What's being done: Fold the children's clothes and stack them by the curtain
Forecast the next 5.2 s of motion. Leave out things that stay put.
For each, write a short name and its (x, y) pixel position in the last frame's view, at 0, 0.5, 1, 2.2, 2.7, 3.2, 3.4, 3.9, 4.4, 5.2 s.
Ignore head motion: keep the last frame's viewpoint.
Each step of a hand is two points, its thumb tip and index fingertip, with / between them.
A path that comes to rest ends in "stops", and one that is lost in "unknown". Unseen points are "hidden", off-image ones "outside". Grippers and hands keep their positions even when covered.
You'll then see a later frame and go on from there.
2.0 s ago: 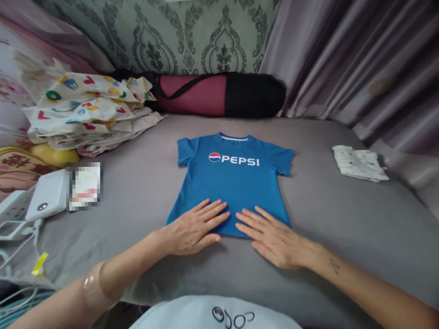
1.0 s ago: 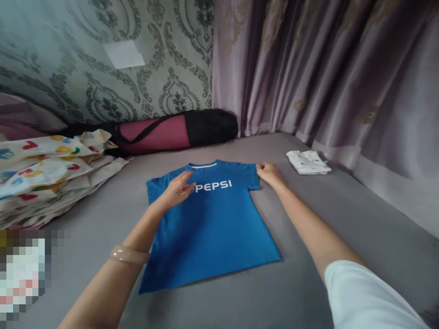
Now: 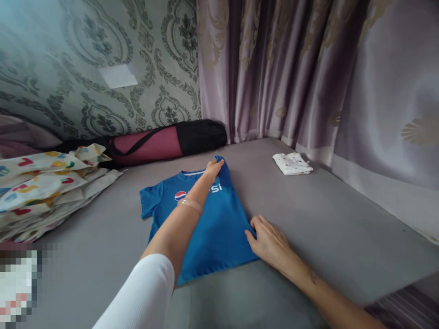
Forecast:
blue Pepsi T-shirt: (204, 221) (197, 223) (195, 223) (199, 224) (198, 224) (197, 223) (195, 222) (196, 221) (189, 223) (194, 221)
right hand: (250, 231)/(252, 232) (247, 253)/(227, 243) (240, 258)/(236, 264) (216, 168)/(215, 169) (205, 181)/(207, 172) (196, 190)/(196, 180) (201, 186)/(199, 178) (215, 210)/(213, 195) (220, 248)/(214, 223) (151, 285)/(152, 277)

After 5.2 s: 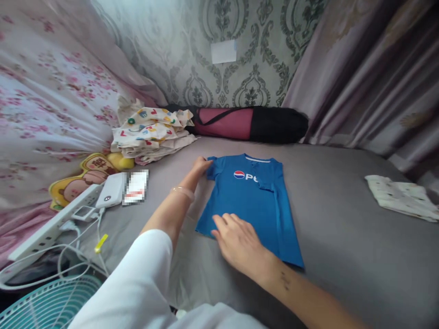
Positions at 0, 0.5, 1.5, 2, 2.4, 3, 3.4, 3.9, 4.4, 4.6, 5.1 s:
blue Pepsi T-shirt: (248, 203) (250, 203) (268, 206) (268, 205) (269, 205) (260, 207) stops
left hand: (211, 162)/(208, 165) (216, 162)/(212, 163) (251, 157)/(251, 156) (254, 163)/(255, 161) (257, 160)/(255, 157) (248, 246)/(244, 229) (239, 235)/(239, 232) (239, 226)/(242, 228) (252, 244)/(254, 247) (229, 210)/(234, 224) (215, 199)/(223, 215)
right hand: (215, 231)/(214, 226) (189, 236)/(198, 230) (226, 236)/(220, 232) (230, 234)/(225, 230) (244, 245)/(243, 253) (263, 170)/(259, 172) (255, 164)/(258, 164) (258, 158)/(259, 157) (253, 160)/(251, 156) (235, 163)/(238, 155) (235, 163)/(237, 156)

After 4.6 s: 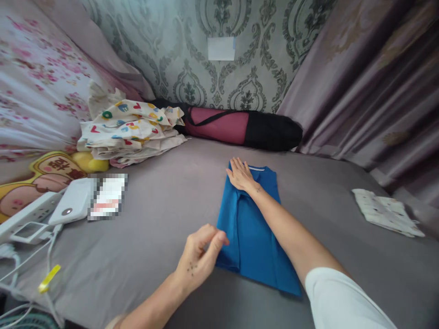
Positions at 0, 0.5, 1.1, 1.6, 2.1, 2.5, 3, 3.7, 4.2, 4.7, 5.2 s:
blue Pepsi T-shirt: (255, 225) (255, 225) (255, 225) (255, 225) (255, 225) (257, 221) (259, 215) (255, 198) stops
left hand: (223, 234)/(228, 249) (207, 219)/(216, 237) (208, 217)/(212, 231) (206, 215)/(207, 224) (223, 267)/(226, 250) (222, 272)/(230, 262) (224, 253)/(232, 256) (234, 194)/(234, 194) (247, 229)/(245, 207) (233, 235)/(237, 212) (228, 228)/(232, 214)
right hand: (228, 171)/(232, 161) (228, 170)/(231, 162) (220, 200)/(224, 184) (206, 245)/(210, 220) (287, 284)/(278, 268) (297, 298)/(281, 284) (298, 276)/(293, 287) (284, 207)/(278, 207) (259, 231)/(256, 211) (274, 239)/(273, 214) (274, 242)/(271, 218)

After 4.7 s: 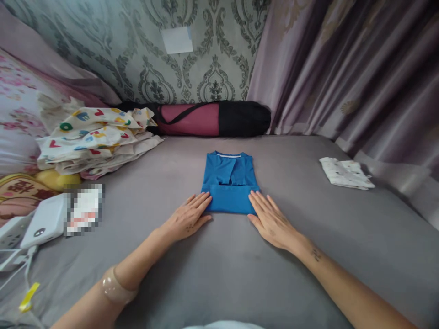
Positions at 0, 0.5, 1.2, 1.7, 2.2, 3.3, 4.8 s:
blue Pepsi T-shirt: (230, 183) (230, 183) (230, 183) (231, 205) (233, 224) (232, 198) (227, 198)
left hand: (212, 219)/(215, 198) (207, 214)/(212, 201) (208, 207)/(214, 200) (196, 233)/(209, 229) unknown
right hand: (250, 215)/(247, 193) (251, 217)/(248, 197) (263, 208)/(247, 197) (272, 236)/(252, 228) (281, 268)/(262, 261) (256, 184)/(258, 187) (241, 195)/(245, 182)

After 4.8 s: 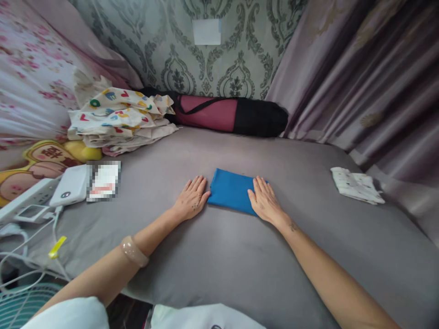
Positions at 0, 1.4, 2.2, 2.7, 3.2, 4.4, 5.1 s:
blue Pepsi T-shirt: (235, 192) (235, 192) (239, 196) (242, 194) (261, 198) (380, 226) (405, 233)
left hand: (209, 193)/(205, 181) (202, 190)/(203, 183) (219, 186)/(208, 188) (223, 186)/(215, 191) (248, 185)/(238, 168) (315, 223)/(314, 209) (302, 214)/(300, 202)
right hand: (249, 191)/(254, 180) (237, 192)/(242, 181) (277, 190)/(276, 196) (267, 198)/(267, 199) (284, 203)/(285, 197) (429, 245)/(407, 224) (380, 214)/(376, 205)

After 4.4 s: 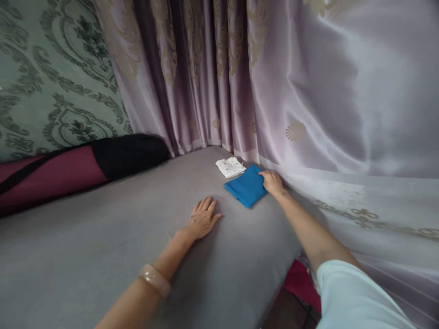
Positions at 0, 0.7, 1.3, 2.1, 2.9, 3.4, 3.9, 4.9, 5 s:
blue Pepsi T-shirt: (248, 186) (139, 276) stops
left hand: (220, 214)/(217, 202) (207, 216)/(205, 205) (207, 215)/(206, 204) (26, 306)/(48, 288) unknown
right hand: (267, 179)/(258, 174) (244, 179)/(242, 173) (230, 189)/(232, 181) unknown

